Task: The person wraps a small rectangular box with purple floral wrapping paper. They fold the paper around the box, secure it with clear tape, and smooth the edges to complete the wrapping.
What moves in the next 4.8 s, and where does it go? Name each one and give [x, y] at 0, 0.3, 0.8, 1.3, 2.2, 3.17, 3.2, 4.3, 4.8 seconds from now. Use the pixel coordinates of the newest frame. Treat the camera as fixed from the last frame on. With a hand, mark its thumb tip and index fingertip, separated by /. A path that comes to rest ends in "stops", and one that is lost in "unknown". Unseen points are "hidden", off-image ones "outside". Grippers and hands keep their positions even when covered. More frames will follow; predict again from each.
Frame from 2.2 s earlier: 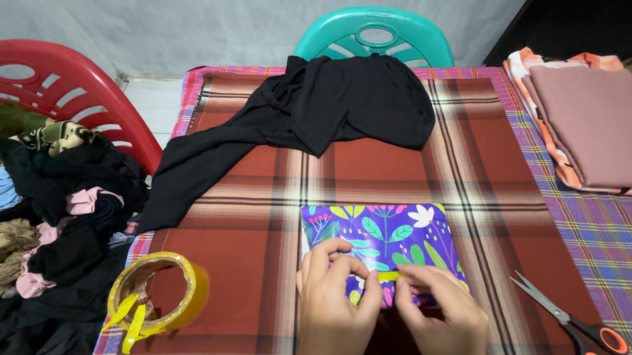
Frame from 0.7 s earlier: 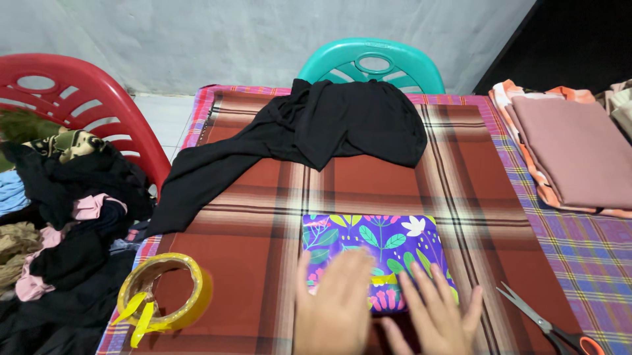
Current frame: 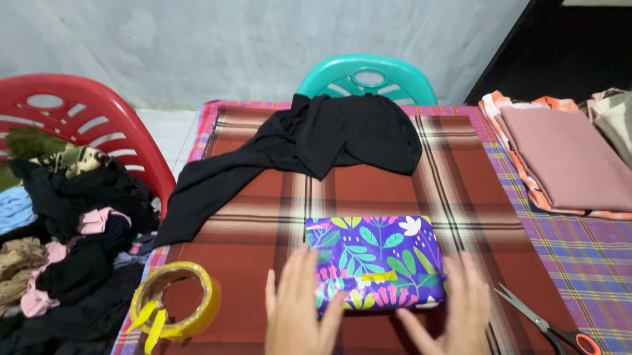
box in purple floral wrapping paper: [373, 262] [370, 262] [383, 262] [366, 232] [389, 290] [388, 286] [390, 284] [349, 260] [352, 250]
strip of yellow tape: [379, 277] [373, 275] [393, 265] [380, 212] hidden [402, 249] [402, 248] [369, 250] [374, 255]
left hand: [337, 296]/[308, 254] [292, 269]/[289, 249] [302, 229]/[321, 236] [316, 236]/[319, 228] [384, 330]/[309, 238] [317, 237]/[325, 222] [316, 236]/[324, 221] [322, 277]/[302, 223] [340, 314]/[340, 241]
right hand: [406, 313]/[452, 263] [439, 304]/[470, 279] [409, 316]/[457, 272] [416, 225]/[396, 212] [414, 302]/[424, 233] [412, 234]/[387, 241] [413, 234]/[388, 242] [394, 287]/[413, 226] [366, 313]/[390, 232]

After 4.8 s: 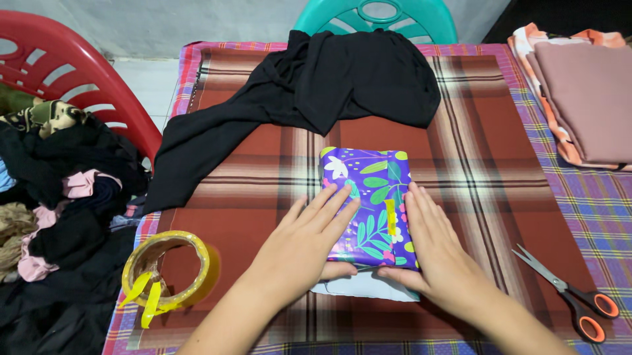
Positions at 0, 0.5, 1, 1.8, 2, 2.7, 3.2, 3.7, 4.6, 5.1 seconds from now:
left hand: [353, 276]/[354, 202] [344, 280]/[354, 208] [329, 281]/[317, 225] [320, 275]/[301, 233] [312, 273]/[306, 248] [307, 280]/[299, 286] [318, 275]/[299, 279] [324, 267]/[314, 274] stops
right hand: [380, 275]/[410, 193] [378, 277]/[409, 197] [357, 298]/[368, 220] [320, 262]/[304, 221] [320, 264]/[303, 222] [319, 264]/[303, 223] [322, 263]/[312, 232] [323, 260]/[309, 223] [393, 262]/[404, 255] [391, 266]/[405, 256]

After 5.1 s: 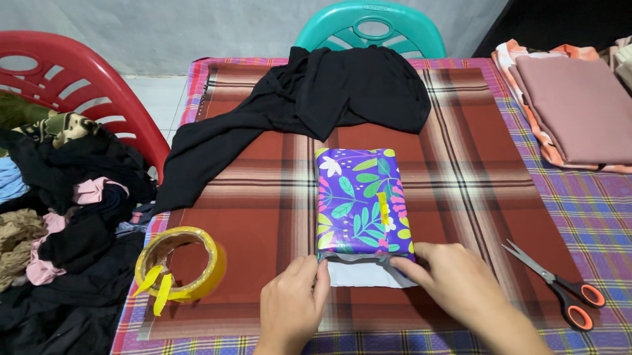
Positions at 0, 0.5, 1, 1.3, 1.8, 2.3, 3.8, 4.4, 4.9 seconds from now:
box in purple floral wrapping paper: [362, 209] [363, 202] [359, 175] [359, 176] [359, 174] [357, 174] [360, 178] stops
strip of yellow tape: [383, 208] [384, 201] [377, 173] [376, 175] [377, 173] [375, 172] [379, 175] [381, 179] [382, 179]
left hand: [325, 264]/[316, 276] [326, 251]/[313, 257] [324, 217]/[317, 225] [323, 218]/[316, 225] [324, 221]/[316, 223] [324, 218]/[318, 229] [314, 261]/[323, 236] [313, 254]/[319, 242] [311, 263]/[316, 249]
right hand: [391, 262]/[404, 254] [394, 253]/[407, 245] [390, 220]/[402, 219] [390, 224]/[399, 225] [390, 221]/[402, 230] [390, 219]/[402, 229] [422, 241]/[418, 231] [412, 251]/[403, 239] [416, 249]/[415, 243]

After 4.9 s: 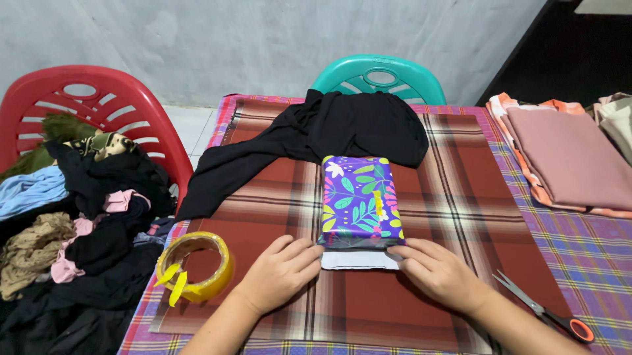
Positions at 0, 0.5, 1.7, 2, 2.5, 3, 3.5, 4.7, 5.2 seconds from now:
box in purple floral wrapping paper: [360, 205] [374, 234] [378, 243] [379, 245] [379, 248] [378, 243] [375, 239] [370, 236] [372, 231]
left hand: [312, 273]/[317, 261] [318, 287]/[324, 273] [338, 246]/[324, 246] [335, 247]/[324, 246] [334, 249]/[323, 250] [395, 261]/[393, 225] [400, 248]/[396, 217] [398, 256]/[383, 205] [399, 254]/[373, 198]
right hand: [407, 269]/[406, 263] [434, 277]/[440, 271] [420, 246]/[440, 252] [419, 241]/[436, 239] [406, 243]/[415, 210] [412, 238]/[419, 207] [420, 232]/[422, 205] [419, 229]/[418, 206] [411, 240]/[424, 211]

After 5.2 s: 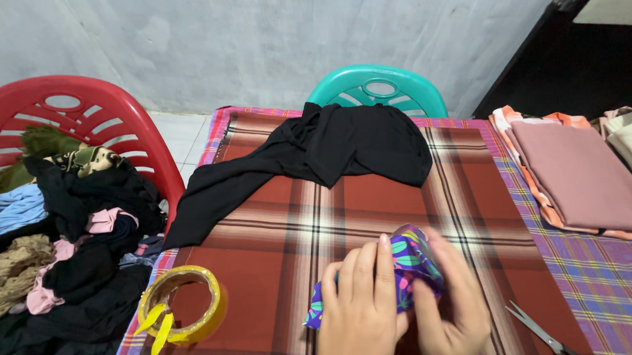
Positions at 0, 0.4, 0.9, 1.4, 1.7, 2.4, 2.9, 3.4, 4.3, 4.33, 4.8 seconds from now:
box in purple floral wrapping paper: [380, 276] [412, 253] [394, 244] [407, 255] [408, 264] [389, 269] [389, 287] [385, 295] [397, 303] [399, 302] [401, 297]
left hand: [410, 302]/[381, 243] [405, 307]/[337, 249] [340, 278]/[326, 251] [329, 290]/[338, 263] [320, 289]/[339, 259] [314, 286]/[331, 285] [320, 329]/[316, 279] outside/[323, 255] [402, 310]/[397, 290] [401, 308]/[396, 288] [412, 300]/[404, 299]
right hand: [424, 288]/[438, 255] [437, 299]/[392, 282] [392, 326]/[379, 307] [409, 337]/[374, 300] [387, 346]/[396, 286] [399, 330]/[396, 292] [401, 330]/[399, 304] [408, 340]/[424, 264] [426, 341]/[437, 266] [427, 341]/[438, 267] [467, 314]/[476, 268]

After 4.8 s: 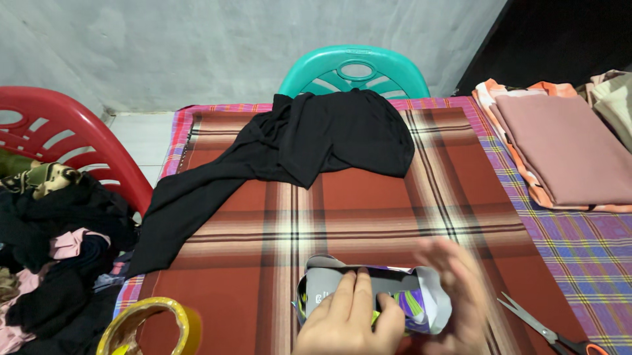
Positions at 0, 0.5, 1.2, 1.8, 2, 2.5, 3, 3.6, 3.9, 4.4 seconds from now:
box in purple floral wrapping paper: [373, 298] [368, 289] [373, 291] [370, 308] [368, 312] [369, 309] [360, 314] [357, 301] [358, 301] [359, 307]
left hand: [386, 300]/[376, 300] [373, 306]/[361, 297] [375, 317]/[364, 300] outside/[325, 259] outside/[330, 279] outside/[329, 298] [337, 326]/[313, 258] [291, 297]/[281, 279] [294, 304]/[291, 296] [295, 322]/[294, 307]
right hand: [442, 315]/[452, 259] [411, 342]/[440, 309] [428, 346]/[408, 254] [419, 353]/[384, 279] [425, 354]/[386, 284] [429, 351]/[387, 294] [364, 304]/[322, 279] [359, 300]/[307, 274] [362, 303]/[313, 278] [369, 307]/[311, 298]

